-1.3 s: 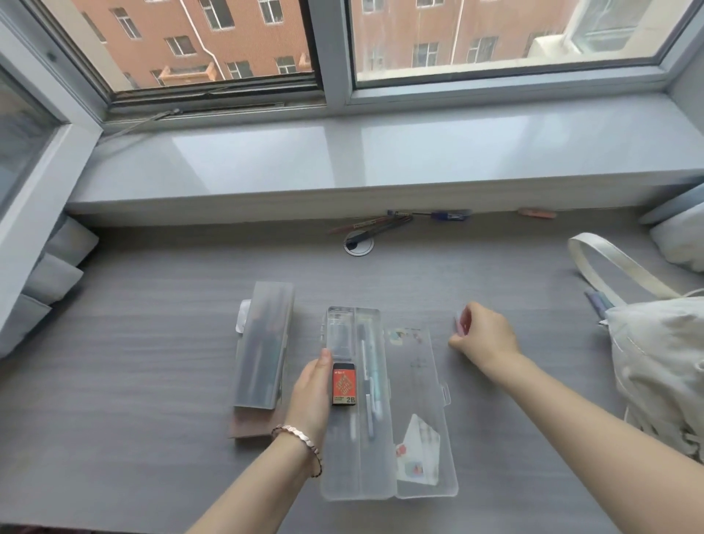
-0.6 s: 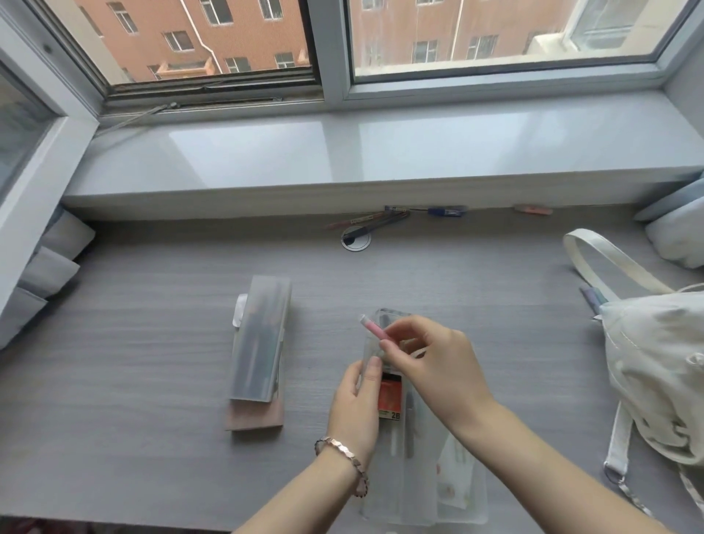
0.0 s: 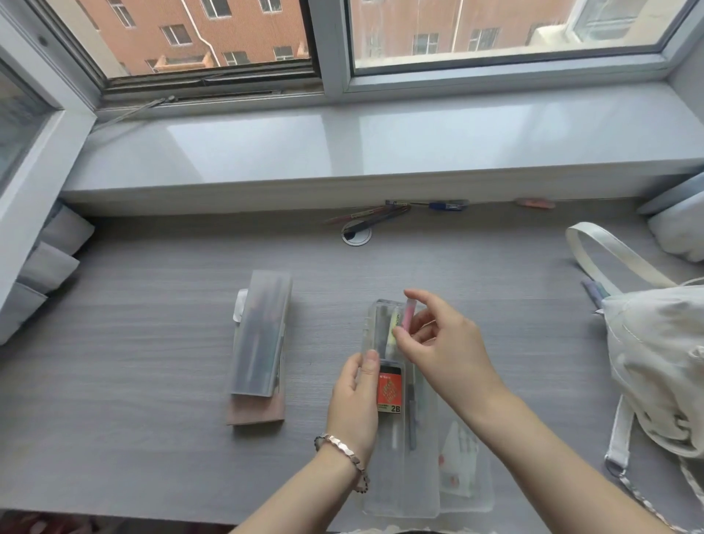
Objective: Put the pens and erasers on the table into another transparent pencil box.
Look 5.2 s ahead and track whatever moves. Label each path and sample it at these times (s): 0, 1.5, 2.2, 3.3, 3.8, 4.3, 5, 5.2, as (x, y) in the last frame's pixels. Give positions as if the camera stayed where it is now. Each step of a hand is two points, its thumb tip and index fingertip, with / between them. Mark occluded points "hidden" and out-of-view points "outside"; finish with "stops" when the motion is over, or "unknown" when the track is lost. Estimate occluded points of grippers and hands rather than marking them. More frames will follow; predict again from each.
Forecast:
clear pencil box with stickers: (416, 424) (468, 354) (373, 347) (399, 395) (408, 314) (406, 329) (415, 282) (424, 283)
short pink highlighter: (408, 315) (451, 280) (360, 282) (400, 303) (348, 277) (369, 267) (385, 230) (394, 229)
short yellow highlighter: (393, 333) (443, 279) (352, 281) hidden (339, 279) (360, 267) (379, 230) (386, 229)
short light blue highlighter: hidden (500, 263) hidden hidden (330, 282) (350, 272) (367, 247) (374, 245)
short gray-green highlighter: hidden hidden (338, 246) (383, 298) hidden hidden hidden hidden
purple highlighter: hidden hidden hidden hidden hidden (397, 372) (397, 316) (404, 316)
left hand: (372, 344)/(390, 348) (425, 285)/(444, 304) (334, 287)/(351, 301) (372, 319)/(388, 336) (339, 289)/(354, 300) (353, 282)/(368, 291) (366, 240)/(384, 250) (373, 238)/(390, 248)
right hand: (393, 325)/(397, 290) (537, 267)/(525, 261) (365, 241)/(363, 233) (373, 301)/(381, 269) (377, 343)/(356, 325) (416, 317)/(405, 313) (530, 215)/(519, 198) (540, 216)/(523, 209)

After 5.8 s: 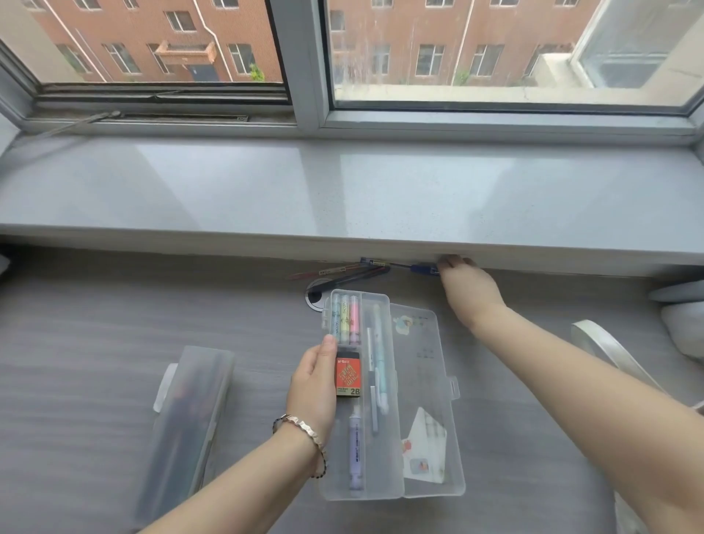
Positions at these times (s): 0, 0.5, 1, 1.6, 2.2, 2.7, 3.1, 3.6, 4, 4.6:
clear pencil box with stickers: (387, 399) (368, 436) (328, 485) outside outside (311, 499) (344, 501) (327, 486) (300, 435) (310, 449)
short pink highlighter: (354, 319) (326, 346) (275, 396) (292, 440) (288, 431) (253, 425) (279, 435) (291, 391) (274, 351) (271, 363)
short yellow highlighter: (344, 319) (316, 346) (264, 397) (280, 440) (275, 434) (242, 430) (266, 440) (280, 393) (264, 350) (262, 364)
short light blue highlighter: (336, 318) (306, 346) (254, 399) (267, 439) (262, 436) (230, 437) (254, 445) (270, 394) (255, 350) (252, 364)
purple highlighter: (356, 448) (329, 494) outside outside outside outside outside outside (271, 497) (271, 508)
salmon pink highlighter: hidden hidden hidden hidden hidden hidden hidden outside (232, 516) (231, 521)
gray-blue highlighter: hidden hidden (421, 451) outside (388, 504) outside outside outside (258, 500) (258, 511)
blue gel pen: (409, 266) (405, 294) (367, 389) outside (358, 513) (337, 460) (369, 494) (352, 467) (312, 439) (312, 451)
red gel pen: (328, 271) (328, 271) (328, 271) (328, 271) (328, 271) (328, 271) (328, 271) (328, 271) (318, 273) (339, 299)
black pen: (352, 277) (352, 277) (352, 277) (352, 277) (352, 277) (352, 277) (352, 277) (352, 277) (330, 286) (365, 304)
left hand: (325, 329)/(348, 343) (298, 360)/(322, 370) (247, 420)/(266, 408) (257, 460)/(283, 477) (269, 466)/(290, 454) (250, 460)/(266, 453) (277, 472)/(299, 471) (267, 412)/(291, 419) (246, 362)/(260, 385) (241, 379)/(266, 384)
right hand: (461, 281)/(443, 266) (424, 325)/(439, 322) (388, 461)/(434, 493) outside (389, 491)/(364, 530) outside outside (313, 497)/(300, 473) (349, 295)/(334, 275) (370, 326)/(358, 307)

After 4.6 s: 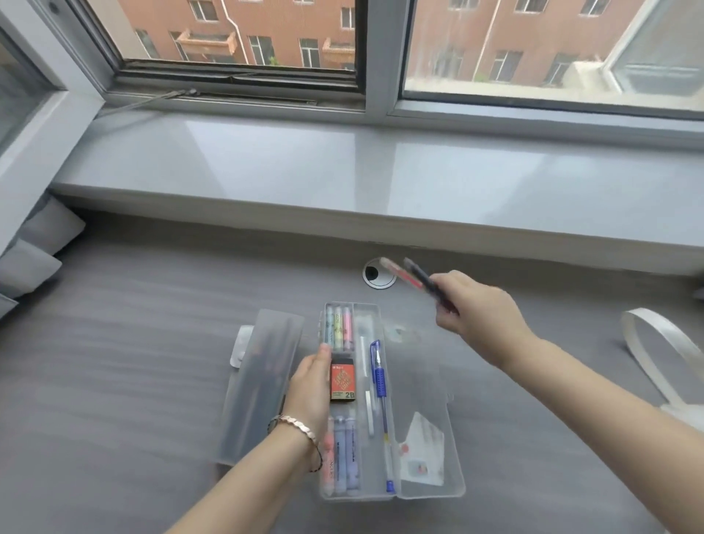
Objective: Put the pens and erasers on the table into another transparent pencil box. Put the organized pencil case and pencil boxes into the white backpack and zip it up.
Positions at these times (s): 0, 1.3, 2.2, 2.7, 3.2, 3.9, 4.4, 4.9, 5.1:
clear pencil box with stickers: (385, 405) (409, 497) (423, 529) (422, 481) (399, 499) (320, 446) (320, 434) stops
white quilted backpack: (682, 413) (682, 413) (682, 413) (682, 413) (682, 413) (682, 413) (682, 413) (678, 434) (594, 405)
short pink highlighter: (348, 327) (376, 407) (404, 429) (374, 392) hidden hidden hidden hidden hidden
short yellow highlighter: (339, 327) (364, 408) (391, 429) (362, 392) hidden hidden hidden hidden hidden
short light blue highlighter: (330, 327) (353, 410) (378, 429) (350, 393) hidden hidden hidden hidden hidden
purple highlighter: (352, 454) outside outside outside hidden hidden hidden hidden hidden
salmon pink highlighter: (328, 457) outside outside outside hidden hidden hidden hidden hidden
gray-blue highlighter: (340, 456) outside outside outside hidden hidden hidden hidden hidden
blue gel pen: (383, 410) (428, 490) outside (424, 495) hidden hidden hidden hidden hidden
red gel pen: (405, 275) outside outside (418, 522) hidden hidden hidden hidden hidden
black pen: (427, 282) (456, 482) outside (402, 513) hidden hidden hidden hidden hidden
left hand: (324, 338)/(340, 347) (353, 437)/(366, 418) (381, 462)/(381, 420) (351, 423)/(368, 415) (382, 457)/(382, 438) (320, 445)/(333, 443) (545, 485)/(539, 487) (596, 528)/outside outside
right hand: (442, 299)/(429, 281) (442, 519)/(412, 498) (409, 504)/(411, 447) (525, 448)/(470, 459) outside/(441, 451) (348, 446)/(352, 429) outside outside outside

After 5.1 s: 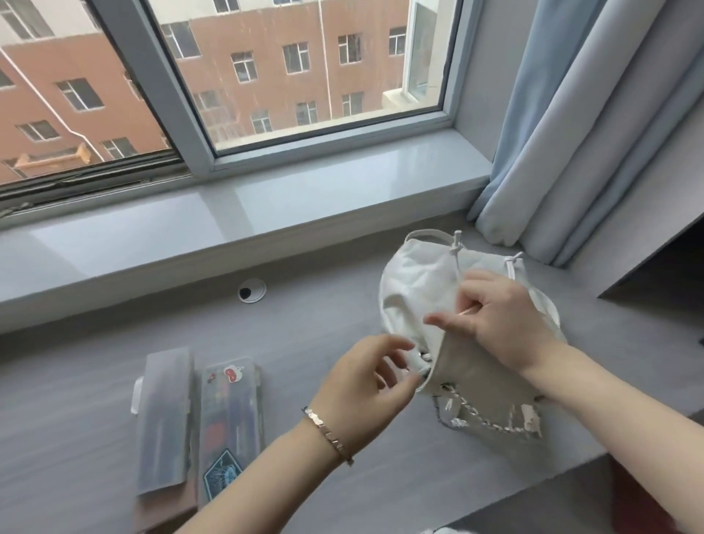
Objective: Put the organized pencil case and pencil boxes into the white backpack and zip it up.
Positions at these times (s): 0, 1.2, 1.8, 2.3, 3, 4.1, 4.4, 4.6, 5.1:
clear pencil box with stickers: (230, 427) (230, 427) (230, 427) (230, 427) (230, 427) (230, 427) (230, 427) (222, 430) (252, 340)
white quilted backpack: (468, 325) (341, 373) (338, 380) (337, 379) (333, 371) (355, 386) (358, 399) (361, 413) (375, 406)
left hand: (423, 375)/(422, 357) (310, 419)/(303, 442) (327, 451)/(320, 367) (314, 447)/(309, 363) (315, 436)/(320, 378) (273, 308)/(269, 318) (248, 365)/(226, 359) (273, 447)/(221, 401) (314, 352)/(243, 275)
right hand: (420, 315)/(467, 320) (346, 395)/(334, 396) (359, 417)/(365, 414) (339, 446)/(356, 416) (317, 282)/(338, 285) (369, 409)/(356, 404) (330, 352)/(326, 346) (334, 349)/(325, 345) (307, 287)/(310, 320)

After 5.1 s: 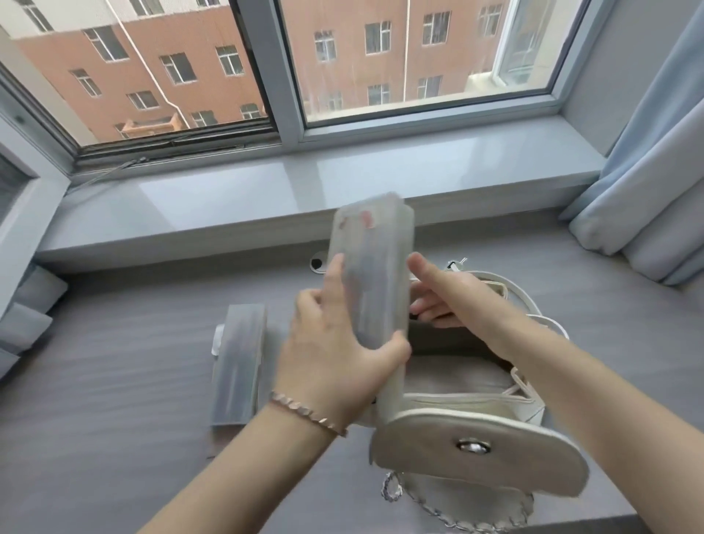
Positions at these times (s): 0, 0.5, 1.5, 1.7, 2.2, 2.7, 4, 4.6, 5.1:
clear pencil box with stickers: (372, 297) (457, 300) (404, 348) (491, 358) (403, 358) (408, 352) stops
frosted pencil box with white latch: (238, 364) (238, 364) (238, 364) (238, 364) (238, 364) (241, 354) (527, 387) (409, 372) (399, 376)
white quilted backpack: (462, 391) (478, 406) (465, 393) (464, 395) (458, 402) (459, 401) (467, 410) (460, 409) (448, 395)
left hand: (404, 325)/(345, 239) (399, 318)/(399, 357) (386, 354)/(393, 293) (387, 365)/(389, 301) (397, 373)/(410, 312) (266, 381)/(210, 350) (377, 335)/(419, 305) (362, 367)/(403, 318) (363, 361)/(397, 317)
right hand: (409, 259)/(399, 294) (451, 261)/(460, 245) (426, 347)/(413, 316) (417, 362)/(401, 329) (416, 373)/(401, 330) (395, 350)/(384, 327) (480, 378)/(464, 335) (401, 364)/(408, 331) (383, 346)/(394, 333)

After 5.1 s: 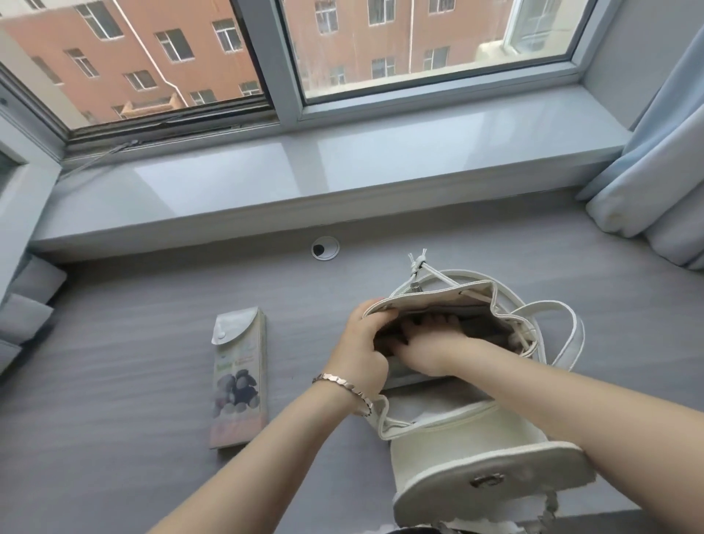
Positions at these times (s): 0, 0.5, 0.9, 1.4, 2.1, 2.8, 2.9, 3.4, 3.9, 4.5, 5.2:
frosted pencil box with white latch: (405, 372) (431, 374) (431, 374) hidden hidden hidden hidden hidden hidden hidden hidden
printed pencil case with snap flap: (239, 378) (239, 371) (359, 308) (437, 377) (440, 392) (466, 355) (468, 355) (466, 347) (469, 348) (440, 364) (433, 362)
white quilted backpack: (456, 391) (452, 394) (461, 404) (475, 420) (473, 429) (487, 391) (489, 392) (487, 394) (493, 383) (490, 397) (484, 400)
left hand: (366, 355)/(402, 308) (273, 385)/(213, 359) (333, 368)/(326, 271) (383, 413)/(427, 327) (407, 446)/(426, 347) (445, 369)/(435, 346) (443, 369)/(439, 345) (455, 368)/(450, 325) (489, 365)/(459, 299) (413, 398)/(392, 317) (422, 405)/(381, 396)
right hand: (388, 337)/(398, 323) (437, 328)/(420, 316) (462, 281)/(447, 299) (478, 367)/(478, 354) (458, 347)/(439, 326) (477, 324)/(489, 284) (476, 323)/(490, 283) (477, 340)/(465, 312) (463, 375)/(463, 324) (465, 387)/(447, 303) (452, 395)/(461, 328)

